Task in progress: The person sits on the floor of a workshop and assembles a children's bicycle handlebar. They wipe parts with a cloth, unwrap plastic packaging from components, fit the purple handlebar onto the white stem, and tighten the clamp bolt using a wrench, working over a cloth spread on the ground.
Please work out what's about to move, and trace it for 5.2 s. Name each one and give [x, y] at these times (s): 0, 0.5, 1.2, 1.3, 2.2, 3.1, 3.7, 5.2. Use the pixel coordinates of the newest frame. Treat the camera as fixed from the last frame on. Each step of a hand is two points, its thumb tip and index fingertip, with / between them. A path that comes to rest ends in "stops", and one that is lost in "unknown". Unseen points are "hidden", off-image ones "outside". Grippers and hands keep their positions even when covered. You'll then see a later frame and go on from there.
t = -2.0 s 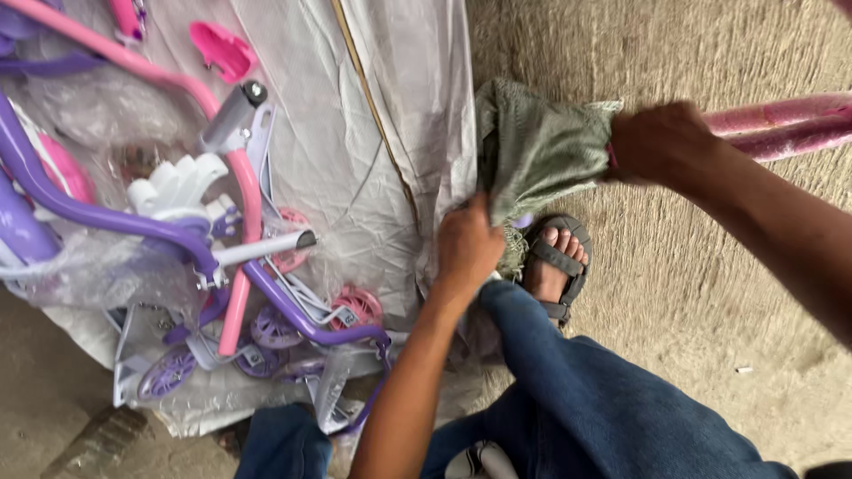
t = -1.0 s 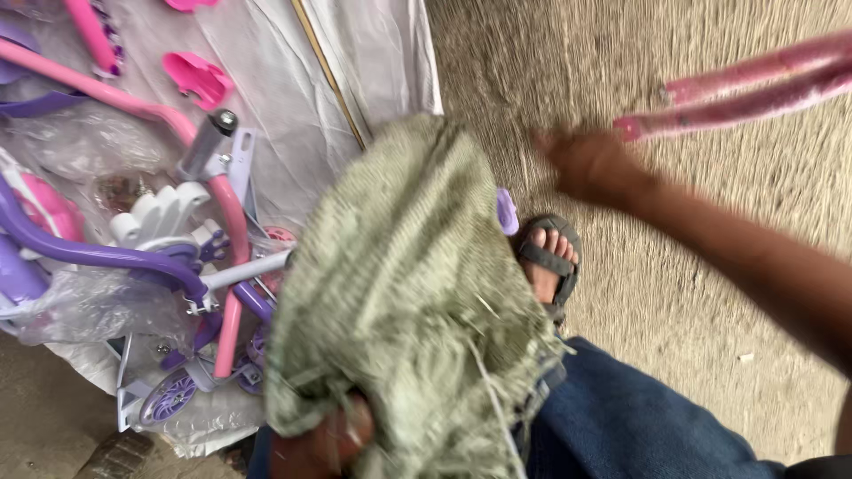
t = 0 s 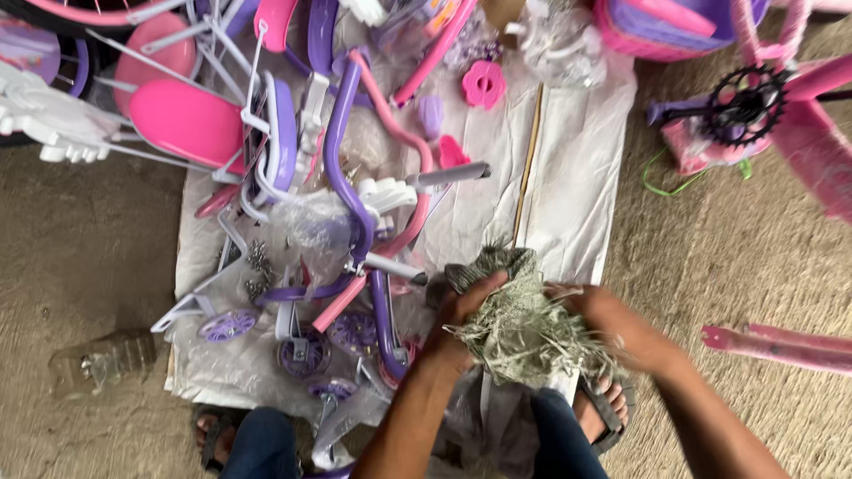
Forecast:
green woven sack: [519, 319] [491, 285] [515, 275] [515, 268] [499, 229] [511, 267] [506, 267] [541, 284]
left hand: [506, 276]/[519, 287] [413, 244]/[440, 235] [436, 254]/[456, 249] [443, 252]/[458, 242] [474, 226]/[477, 225] [475, 276]/[475, 271] [489, 256]/[488, 245] [509, 260]/[507, 243]
right hand: [588, 297]/[554, 284] [560, 367]/[549, 339] [581, 273]/[595, 282] [534, 294]/[531, 292] [531, 247]/[524, 227] [543, 292]/[543, 292] [519, 271]/[522, 269] [574, 300]/[579, 313]

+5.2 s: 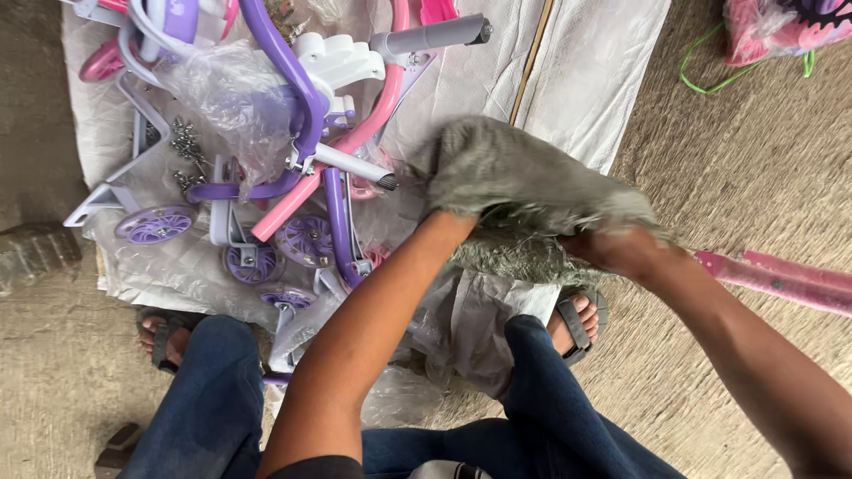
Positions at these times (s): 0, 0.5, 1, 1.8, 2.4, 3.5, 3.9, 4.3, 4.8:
green woven sack: [532, 197] [572, 170] [553, 185] [518, 148] [523, 156] [530, 154] [539, 80] outside outside
left hand: [498, 165]/[498, 143] [520, 219]/[526, 196] [489, 251]/[500, 223] [455, 160]/[463, 137] [473, 167]/[484, 126] [550, 197]/[555, 143] [551, 197]/[546, 189] outside outside
right hand: [571, 219]/[572, 233] [617, 178]/[652, 172] [626, 223]/[622, 229] [582, 231]/[594, 177] [662, 199]/[610, 181] outside outside outside outside

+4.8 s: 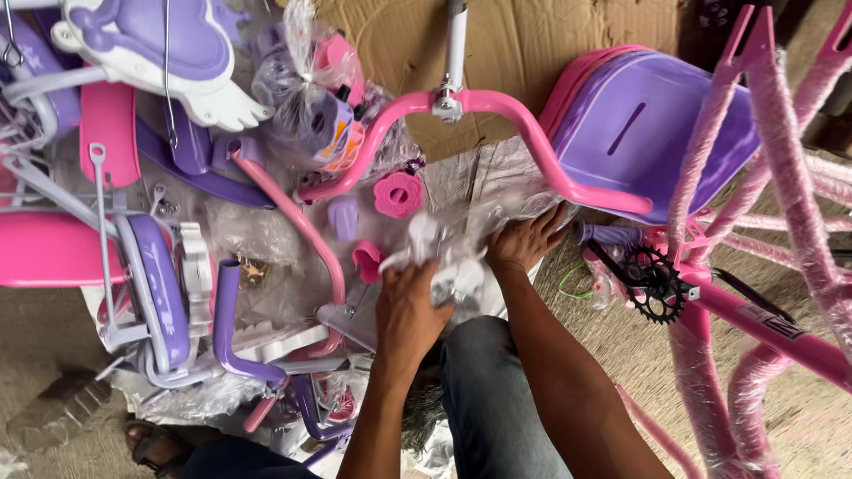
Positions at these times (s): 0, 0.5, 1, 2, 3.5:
clear bag of white parts: [446, 255] [464, 242] [487, 203] stops
bag of pink and purple parts: [313, 100] [313, 100] [313, 100] [135, 191] [464, 18]
bag of purple and white streamers: [389, 140] [389, 140] [389, 140] [389, 140] [260, 24]
left hand: [451, 307]/[434, 264] [432, 280]/[424, 255] [472, 206]/[472, 199] outside [197, 3]/[220, 28]
right hand: [502, 209]/[557, 189] [500, 209]/[556, 195] [470, 207]/[521, 182] [458, 198]/[509, 170] [440, 205]/[487, 170]

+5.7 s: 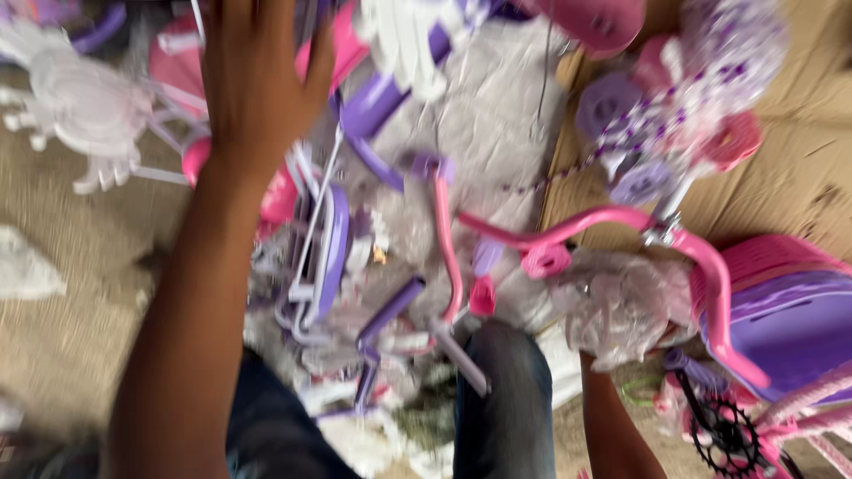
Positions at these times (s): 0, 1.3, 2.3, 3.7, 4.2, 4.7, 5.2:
purple handlebar with white stem: [369, 339] [281, 314] [259, 320] stops
pink training wheel with bracket: hidden hidden [384, 408] [411, 396] [420, 388] [420, 388] hidden
small metal bolt: hidden hidden hidden hidden [116, 473] [165, 331] [160, 370]
left hand: [318, 50]/outside [335, 357]/[336, 340] [367, 410]/[365, 397] [376, 424]/[378, 419] [105, 473]/[119, 464] [164, 332]/[166, 327] [144, 339]/[149, 339]
right hand: [584, 281]/[645, 276] [611, 312]/[669, 335] [599, 319]/[657, 336] [582, 325]/[628, 338] unknown

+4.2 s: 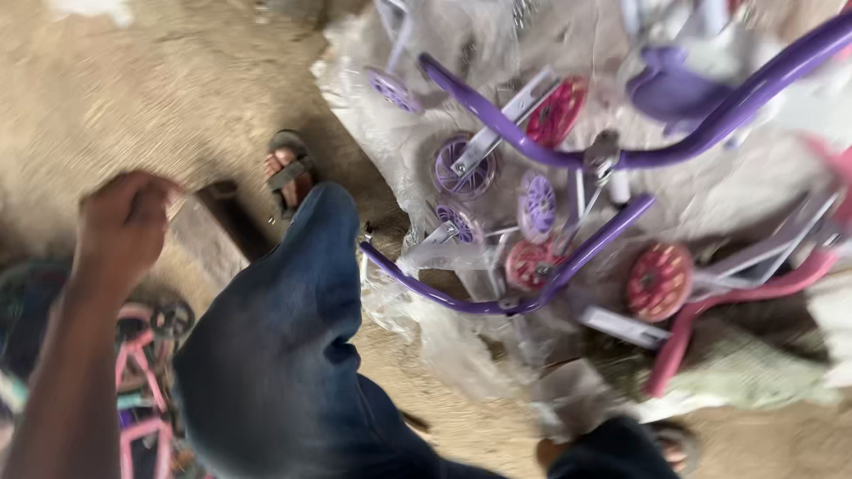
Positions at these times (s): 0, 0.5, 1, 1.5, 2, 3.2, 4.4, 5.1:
purple handlebar with white stem: [513, 306] [513, 306] [513, 306] [513, 306] [498, 311] [438, 325] [442, 330] [443, 331]
small metal bolt: [177, 196] outside [301, 66] [256, 139] [211, 107] hidden [437, 299] [427, 332]
left hand: [160, 184]/[186, 184] outside outside [255, 141]/[266, 142] [222, 116]/[234, 115] [342, 242]/[347, 240] [440, 299]/[454, 302] [427, 328]/[432, 322]

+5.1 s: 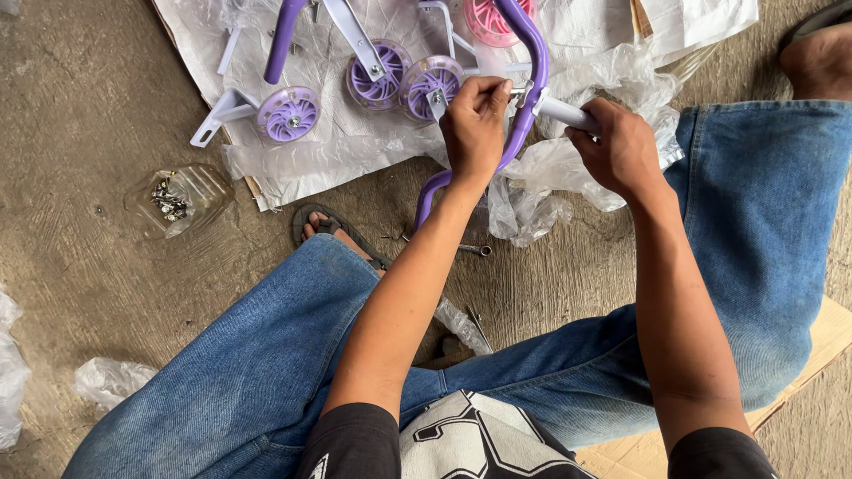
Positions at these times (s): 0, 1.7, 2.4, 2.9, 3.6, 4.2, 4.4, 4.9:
purple handlebar with white stem: [532, 100] [496, 99] [371, 228] [281, 145] [391, 189] [396, 229] [403, 235] [421, 231]
small metal bolt: [514, 90] hidden hidden [237, 157] [362, 208] [392, 229] [407, 228] [416, 230]
left hand: [506, 85]/[504, 85] [509, 108]/[493, 99] [324, 150]/[355, 168] [242, 174]/[299, 166] [397, 231]/[355, 165] [432, 248]/[347, 183] [446, 248]/[364, 183] [450, 251]/[377, 183]
right hand: [569, 134]/[584, 121] [606, 134]/[624, 104] [417, 345]/[417, 335] [390, 357]/[391, 347] [352, 300]/[347, 306] [396, 282]/[386, 277] [407, 291]/[393, 295] [431, 271]/[426, 270]

